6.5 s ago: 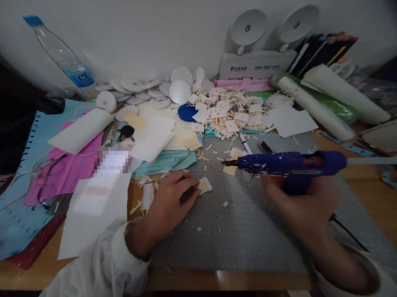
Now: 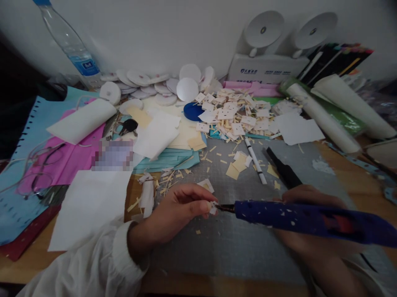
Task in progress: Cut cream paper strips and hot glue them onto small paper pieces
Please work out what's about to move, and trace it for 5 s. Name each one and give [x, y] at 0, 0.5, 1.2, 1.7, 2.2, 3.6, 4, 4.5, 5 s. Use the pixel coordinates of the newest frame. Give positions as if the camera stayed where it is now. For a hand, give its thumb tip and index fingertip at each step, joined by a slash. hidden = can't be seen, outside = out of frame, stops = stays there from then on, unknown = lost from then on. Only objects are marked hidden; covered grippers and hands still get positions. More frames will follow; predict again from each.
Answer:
blue hot glue gun: hidden [325, 185] [349, 192] [376, 200] stops
tiny white paper piece: [213, 208] [210, 202] [204, 200] [207, 203] [215, 206] [218, 191] [224, 190] [214, 193] [214, 193]
small white paper square: [206, 186] [206, 186] [206, 186] [206, 186] [206, 186] [209, 198] [207, 187] [207, 191] [208, 191]
left hand: [214, 205]/[214, 201] [209, 200]/[209, 196] [203, 200]/[204, 195] [206, 203]/[208, 200] [214, 206]/[212, 204] [211, 202]/[210, 191] [203, 190]/[198, 178] [209, 198]/[204, 182] [207, 196]/[202, 181]

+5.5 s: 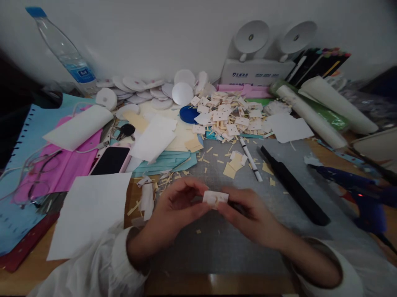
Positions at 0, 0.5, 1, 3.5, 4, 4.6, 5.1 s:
small white paper square: [215, 198] [220, 213] [208, 187] stops
cream paper piece: [236, 163] [236, 163] [236, 163] [236, 163] [236, 163] [249, 163] [229, 198]
left hand: [210, 207]/[205, 191] [216, 218]/[216, 210] [206, 188]/[203, 177] unknown
right hand: [215, 204]/[226, 216] [218, 217]/[239, 233] [251, 203]/[248, 225] unknown

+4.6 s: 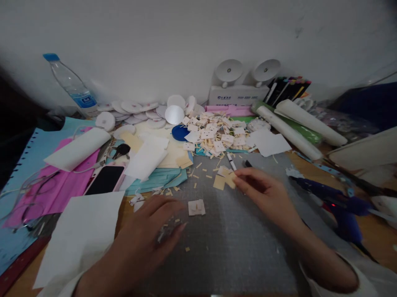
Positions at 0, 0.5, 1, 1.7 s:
cream paper piece: [231, 180] [215, 215] [213, 211] [220, 224]
black utility knife: [249, 165] [249, 165] [274, 193] [309, 191]
left hand: [178, 223]/[187, 211] [198, 202]/[205, 194] [210, 225]/[211, 217] [211, 241]/[224, 236]
right hand: [236, 179]/[233, 175] [217, 209]/[212, 213] [261, 192]/[269, 181] [311, 182]/[322, 164]

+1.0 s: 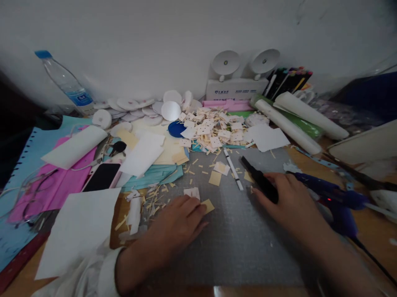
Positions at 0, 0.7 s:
cream paper piece: [207, 206] [214, 217]
black utility knife: [268, 188] [297, 182]
left hand: [203, 220]/[205, 212] [204, 235]/[217, 231]
right hand: [256, 187]/[264, 176] [302, 176]/[314, 158]

